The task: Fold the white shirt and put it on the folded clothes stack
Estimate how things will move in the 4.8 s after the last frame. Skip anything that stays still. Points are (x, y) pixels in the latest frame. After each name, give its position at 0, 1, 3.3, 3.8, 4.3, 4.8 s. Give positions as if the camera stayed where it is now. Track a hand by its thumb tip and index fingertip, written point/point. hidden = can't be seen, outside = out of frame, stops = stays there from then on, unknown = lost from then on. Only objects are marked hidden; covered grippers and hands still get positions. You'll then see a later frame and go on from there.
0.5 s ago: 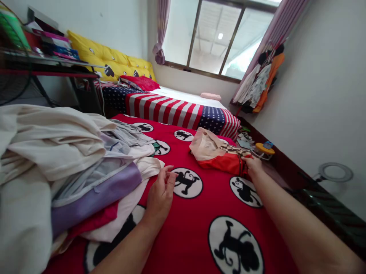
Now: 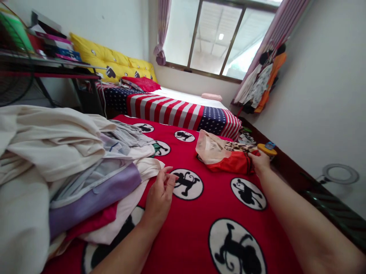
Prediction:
white shirt: (60, 141) (60, 141) (190, 191) (187, 189) (203, 208) (207, 213)
folded beige and red clothes stack: (223, 154) (236, 167) stops
left hand: (173, 174)/(172, 168) (173, 176)/(174, 170) (171, 201)/(172, 180) (163, 191)/(167, 181) (170, 191)/(164, 175) (191, 252)/(184, 243)
right hand: (246, 151)/(250, 148) (186, 223)/(186, 210) (299, 232)/(321, 220) (261, 233)/(254, 233) (298, 221)/(308, 206) (249, 229)/(246, 206)

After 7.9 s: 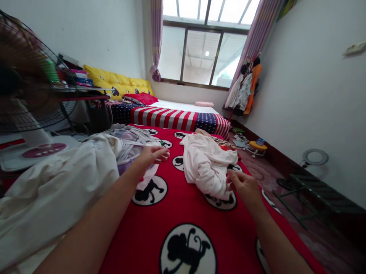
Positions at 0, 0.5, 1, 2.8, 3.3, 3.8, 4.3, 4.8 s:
white shirt: (207, 164) (207, 165) (206, 174) (197, 218) (195, 217) (197, 218) (198, 216) (199, 210)
left hand: (168, 151)/(168, 153) (189, 184)/(193, 182) (180, 156)/(177, 150) (159, 138)/(164, 142) (173, 174)/(170, 160) (167, 171)/(164, 166) (159, 154)/(163, 151) (183, 155)/(183, 154)
right hand: (227, 172)/(229, 180) (222, 173)/(220, 172) (248, 169)/(244, 165) (256, 195)/(244, 192) (256, 171)/(258, 166) (235, 186)/(239, 180) (244, 179)/(245, 176) (239, 166)/(238, 167)

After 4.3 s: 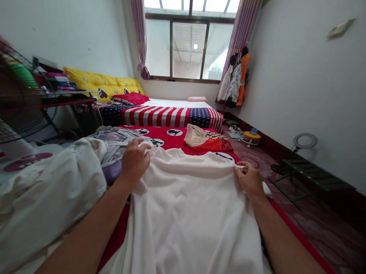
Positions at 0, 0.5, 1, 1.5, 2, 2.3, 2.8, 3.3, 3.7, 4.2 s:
white shirt: (192, 209) (193, 203) (194, 194) (196, 199) stops
left hand: (148, 152)/(152, 149) (174, 151)/(174, 150) (174, 141)/(175, 139) (184, 156)/(181, 149) unknown
right hand: (236, 167)/(237, 165) (229, 156)/(229, 157) (213, 147)/(215, 146) (209, 152)/(214, 147) (216, 150)/(219, 148) (216, 150)/(218, 148) (215, 150)/(217, 149) (215, 150)/(217, 149) (216, 150)/(217, 148) (212, 145)/(211, 144)

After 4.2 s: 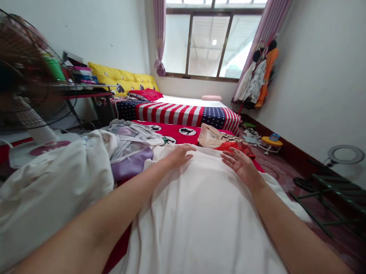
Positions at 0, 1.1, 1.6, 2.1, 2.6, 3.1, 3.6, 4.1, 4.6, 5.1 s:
white shirt: (203, 209) (206, 233) (206, 234) (210, 224) (213, 217) (213, 214) (213, 215) (214, 217) (214, 217) (209, 216)
left hand: (191, 155)/(197, 152) (115, 242)/(119, 262) (94, 213)/(99, 226) (171, 205)/(178, 203) (225, 189)/(222, 173) (226, 188)/(221, 172) unknown
right hand: (233, 150)/(231, 148) outside outside unknown

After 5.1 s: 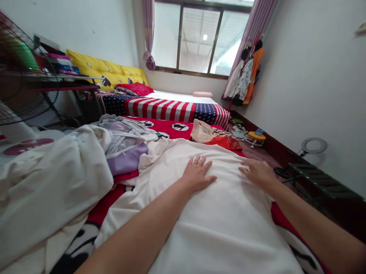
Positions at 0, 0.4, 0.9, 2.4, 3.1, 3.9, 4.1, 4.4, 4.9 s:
white shirt: (203, 204) (196, 204) (191, 203) (198, 205) (195, 211) (196, 215) (196, 217) (208, 220) (219, 206)
left hand: (217, 178)/(213, 162) (183, 152)/(185, 150) (161, 156)/(155, 149) (189, 138)/(184, 128) (194, 137)/(191, 134) (109, 244)/(91, 252) (112, 233)/(99, 238) (144, 268)/(141, 254) outside/(234, 272)
right hand: (237, 168)/(236, 165) (199, 168)/(197, 163) (199, 169)/(197, 168) (205, 161)/(200, 163) (199, 166)/(200, 163) (187, 183)/(187, 172) (195, 173)/(187, 173) (214, 158)/(209, 152) unknown

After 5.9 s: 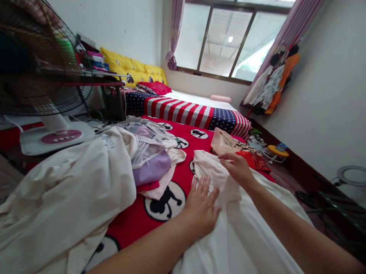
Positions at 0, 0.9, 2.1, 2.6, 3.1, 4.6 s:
white shirt: (236, 215) (231, 208) (235, 213) (230, 208) hidden (242, 234)
right hand: (222, 161)/(218, 159) (212, 145)/(211, 147) (227, 163)/(224, 162) (202, 157)/(198, 151) unknown

